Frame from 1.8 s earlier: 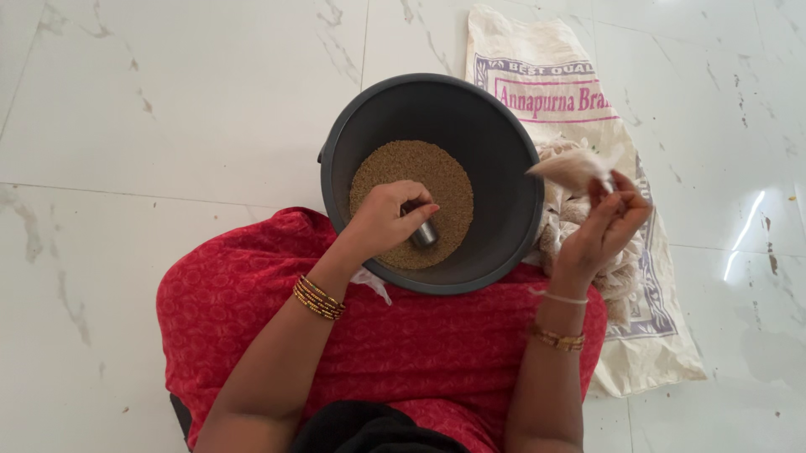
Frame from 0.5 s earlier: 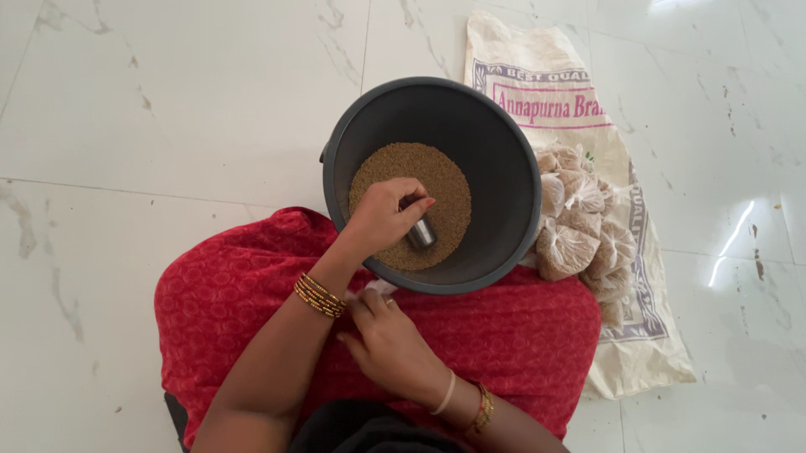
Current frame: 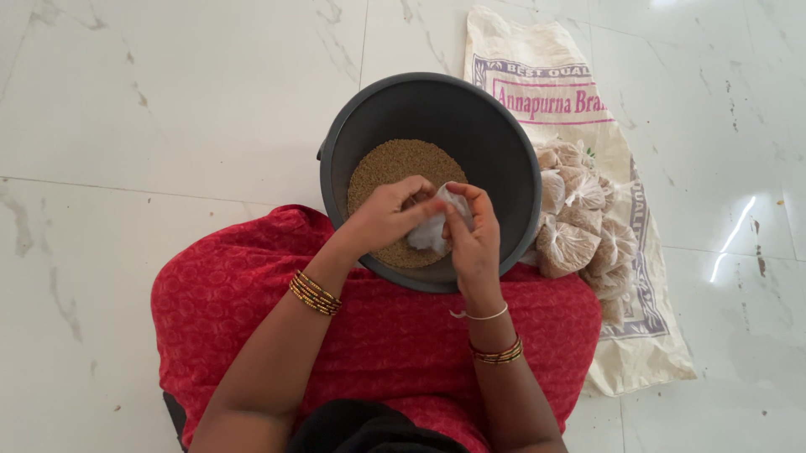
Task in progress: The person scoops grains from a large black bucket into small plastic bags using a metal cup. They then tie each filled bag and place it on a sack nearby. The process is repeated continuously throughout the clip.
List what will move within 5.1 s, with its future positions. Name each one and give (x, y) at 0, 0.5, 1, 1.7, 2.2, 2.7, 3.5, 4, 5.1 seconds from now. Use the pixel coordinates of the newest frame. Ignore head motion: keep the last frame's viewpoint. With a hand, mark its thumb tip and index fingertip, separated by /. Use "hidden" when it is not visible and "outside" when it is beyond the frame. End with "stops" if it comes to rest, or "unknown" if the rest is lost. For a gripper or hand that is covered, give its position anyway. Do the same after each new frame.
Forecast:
small clear plastic bag: (440, 220) (447, 200) (429, 181) (434, 193) (423, 180) (438, 168) (424, 179) (413, 173) (408, 164)
left hand: (439, 205)/(436, 200) (423, 194)/(431, 185) (409, 174)/(404, 159) (403, 158)/(401, 174) (367, 144)/(372, 155) (387, 170)/(392, 113) (410, 191)/(417, 185) (401, 185)/(408, 164) (397, 176)/(402, 155)
right hand: (451, 201)/(452, 183) (501, 197)/(505, 183) (465, 196)/(460, 194) (462, 201)/(474, 170) (441, 201)/(480, 155) (460, 199)/(504, 159) (456, 199)/(448, 192) (437, 233)/(419, 220) (404, 158)/(411, 151)

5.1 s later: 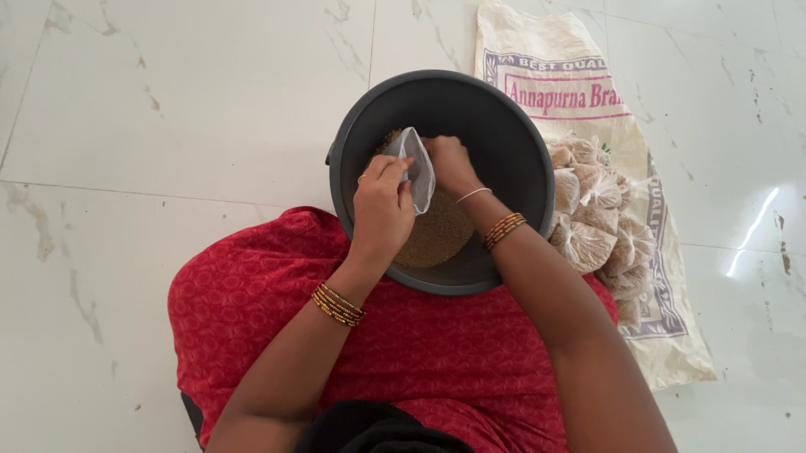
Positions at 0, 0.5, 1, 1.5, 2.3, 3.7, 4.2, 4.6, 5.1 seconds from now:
small steel cup: hidden (466, 156) (440, 204) (435, 212) (466, 177) (455, 153) (427, 220) stops
small clear plastic bag: (417, 170) (423, 182) (418, 172) (426, 199) (430, 205) (426, 202) (425, 192) stops
left hand: (405, 183)/(411, 161) (410, 195)/(420, 176) (416, 204)/(427, 182) (417, 207)/(429, 182) (408, 207)/(425, 180) stops
right hand: (413, 162)/(420, 155) (460, 181)/(476, 174) (436, 223)/(456, 195) (439, 222)/(437, 192) (454, 192)/(476, 152) (454, 168)/(469, 165) (425, 243)/(437, 214) (431, 237)/(433, 195) (436, 240)/(435, 193)

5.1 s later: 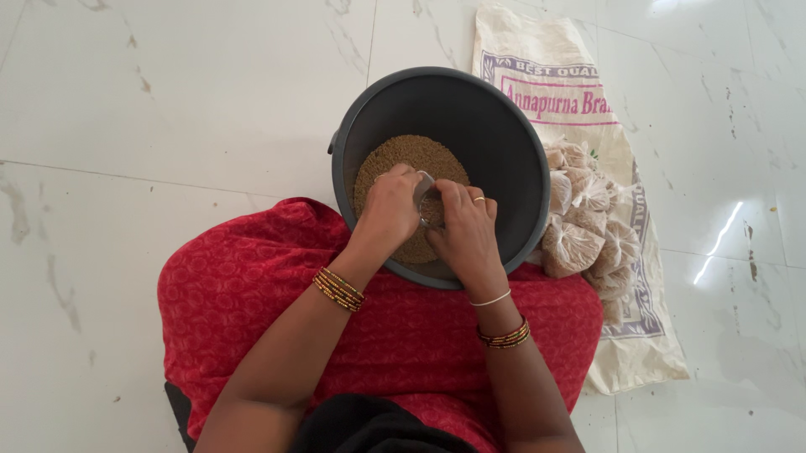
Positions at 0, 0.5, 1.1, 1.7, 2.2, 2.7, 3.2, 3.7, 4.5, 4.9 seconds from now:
small steel cup: (432, 210) (445, 215) (431, 208) (429, 209) (429, 208) (435, 215) (441, 223) (447, 230) stops
small clear plastic bag: (423, 187) (427, 200) (423, 191) (424, 189) (423, 188) (428, 199) (432, 193) (451, 202) (445, 219) (447, 211)
left hand: (409, 201)/(423, 176) (408, 199)/(422, 177) (409, 204)/(422, 177) (412, 203)/(423, 178) (410, 201)/(423, 179) (412, 206)/(423, 178) (417, 193)/(435, 180) (418, 224)/(419, 218) (436, 199)/(419, 204) (427, 180)/(442, 189)
right hand: (434, 232)/(437, 185) (447, 229)/(452, 192) (438, 222)/(433, 185) (438, 225)/(427, 194) (436, 227)/(427, 191) (457, 227)/(455, 202) (430, 213)/(432, 184) (479, 197)/(473, 182) (465, 194)/(466, 216) (490, 190)/(496, 187)

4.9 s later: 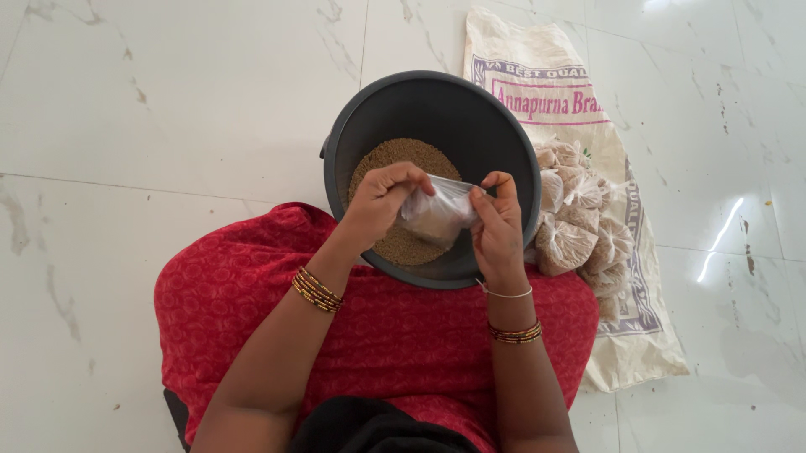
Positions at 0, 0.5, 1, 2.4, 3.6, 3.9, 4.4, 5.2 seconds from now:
small clear plastic bag: (438, 211) (452, 224) (425, 206) (434, 222) (435, 222) (425, 229) (425, 231) (432, 225)
left hand: (417, 181)/(432, 190) (435, 196)/(448, 183) (410, 179)/(412, 173) (435, 202)/(433, 201) (436, 194)/(435, 196) (434, 195)/(434, 199) (431, 199)/(428, 200) (428, 212)/(426, 196)
right hand: (480, 190)/(485, 186) (491, 203)/(483, 191) (447, 194)/(446, 192) (440, 203)/(446, 209) (438, 209)/(446, 208) (436, 212)/(445, 209) (432, 216)/(442, 219) (440, 214)/(453, 213)

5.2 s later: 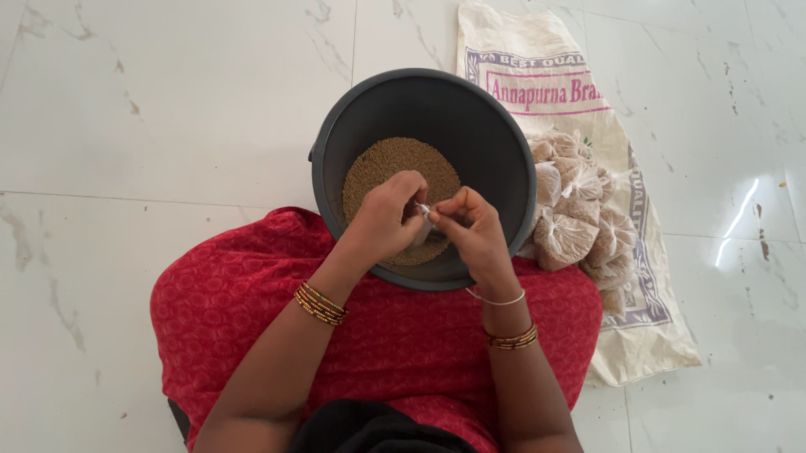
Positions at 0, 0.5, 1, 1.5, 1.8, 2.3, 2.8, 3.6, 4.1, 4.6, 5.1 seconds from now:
small clear plastic bag: (422, 226) (432, 233) (428, 232) (422, 217) (415, 203) (419, 221) (603, 171) (605, 198) stops
small clear plastic bag: hidden hidden hidden hidden hidden hidden hidden hidden (354, 270) (416, 226) (416, 200)
left hand: (421, 213)/(417, 198) (433, 219)/(443, 202) (432, 205)/(441, 198) (421, 191)/(424, 187) (404, 176)/(403, 175) (423, 206)/(423, 202) (423, 194)/(422, 195) (392, 162)/(399, 163) (393, 164)/(398, 165) (412, 172)/(423, 173) (410, 177)/(410, 174)
right hand: (433, 215)/(446, 213) (451, 211)/(459, 194) (447, 209)/(460, 194) (447, 206)/(461, 207) (436, 217)/(454, 222) (418, 225)/(420, 198) (612, 186)/(617, 182) (341, 308)/(338, 293) (344, 285)/(350, 273) (416, 241)/(428, 201) (463, 199)/(464, 190)

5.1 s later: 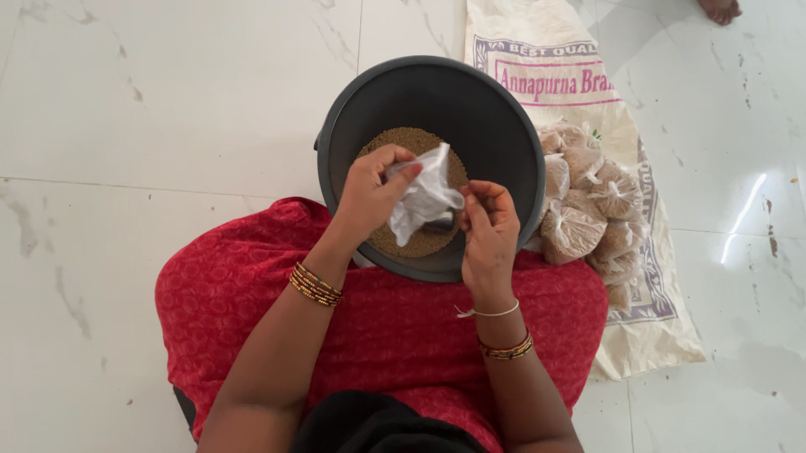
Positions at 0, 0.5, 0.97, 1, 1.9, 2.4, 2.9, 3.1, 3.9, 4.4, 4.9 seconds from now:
small clear plastic bag: (423, 193) (422, 211) (452, 197) (450, 194) (438, 186) (440, 189) (435, 163) (434, 159) (422, 144) (400, 151) (400, 153)
left hand: (417, 170)/(417, 167) (432, 178)/(424, 186) (437, 198)/(423, 152) (438, 206)/(424, 152) (414, 164)/(415, 179) (395, 153)/(383, 151) (393, 144)/(374, 113) (453, 212)/(440, 177) (419, 181)/(429, 175) (402, 170)/(404, 149) (397, 170)/(394, 145)
right hand: (471, 193)/(472, 183) (438, 198)/(437, 202) (479, 193)/(479, 197) (480, 192)/(481, 196) (444, 224)/(466, 171) (456, 210)/(485, 167) (480, 202)/(480, 159) (501, 198)/(466, 161) (502, 201)/(459, 169) (454, 236)/(456, 216) (417, 218)/(410, 203)

